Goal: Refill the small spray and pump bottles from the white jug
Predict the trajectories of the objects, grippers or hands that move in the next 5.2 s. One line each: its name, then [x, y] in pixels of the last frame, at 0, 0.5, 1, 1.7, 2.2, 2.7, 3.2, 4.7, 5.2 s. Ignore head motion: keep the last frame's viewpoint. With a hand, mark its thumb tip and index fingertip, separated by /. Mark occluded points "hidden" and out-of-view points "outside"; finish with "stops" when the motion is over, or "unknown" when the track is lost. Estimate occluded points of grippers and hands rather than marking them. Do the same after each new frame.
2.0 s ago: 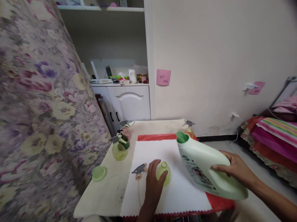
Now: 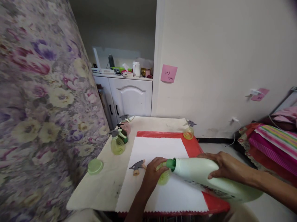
white detergent jug with green spout: [214, 178] [213, 176] [213, 175] [213, 173] [212, 173] stops
right hand: [210, 178]/[198, 162] [210, 176]/[197, 158] [209, 174]/[197, 159] [209, 172]/[196, 157] [210, 172]/[196, 156] [208, 171]/[196, 155] [208, 170]/[196, 156] stops

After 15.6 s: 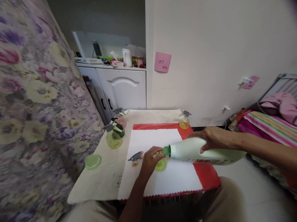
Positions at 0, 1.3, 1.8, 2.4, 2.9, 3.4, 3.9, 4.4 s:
white detergent jug with green spout: [203, 151] [204, 151] [203, 151] [203, 151] [203, 151] [203, 155] [203, 154] [180, 134]
right hand: [202, 152]/[190, 140] [202, 152]/[190, 141] [202, 152]/[190, 141] [202, 152]/[190, 141] [201, 153]/[189, 140] [200, 155]/[189, 142] [205, 148]/[197, 134] [185, 134]/[189, 124]

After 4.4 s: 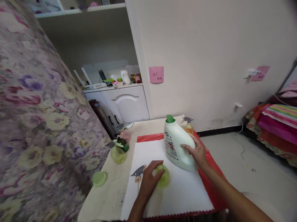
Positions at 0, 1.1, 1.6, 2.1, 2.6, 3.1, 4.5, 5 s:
yellow-green translucent spray bottle: [162, 176] [162, 177] [163, 178] [163, 177] [168, 184] [168, 185] [172, 189] [173, 189]
gray and peach trigger spray head: [139, 172] [139, 172] [139, 175] [137, 171] [125, 164] [144, 148] [161, 165] [160, 163]
left hand: [163, 170]/[164, 163] [161, 175]/[157, 162] [137, 180]/[135, 183] [138, 176]/[136, 183] [131, 174]/[125, 172] [150, 158]/[145, 155] [166, 174]/[160, 167] [165, 172]/[160, 162]
right hand: [183, 145]/[188, 133] [175, 186]/[174, 167] [166, 189]/[165, 167] [164, 191]/[163, 166] [169, 198]/[167, 171] [170, 199]/[167, 172] [173, 205]/[171, 175] [175, 206]/[172, 173]

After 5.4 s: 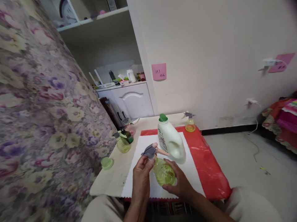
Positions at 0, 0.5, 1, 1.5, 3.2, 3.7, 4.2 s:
yellow-green translucent spray bottle: [164, 173] [165, 174] [164, 179] [164, 181] [169, 183] [169, 183] [168, 176]
gray and peach trigger spray head: [150, 152] [150, 152] [149, 152] [147, 153] [148, 153] [145, 156] [145, 158]
right hand: [165, 187]/[165, 160] [165, 187]/[166, 161] [168, 184]/[163, 165] [168, 185]/[161, 167] [174, 168]/[161, 178] [173, 166]/[159, 177] [172, 164]/[161, 179]

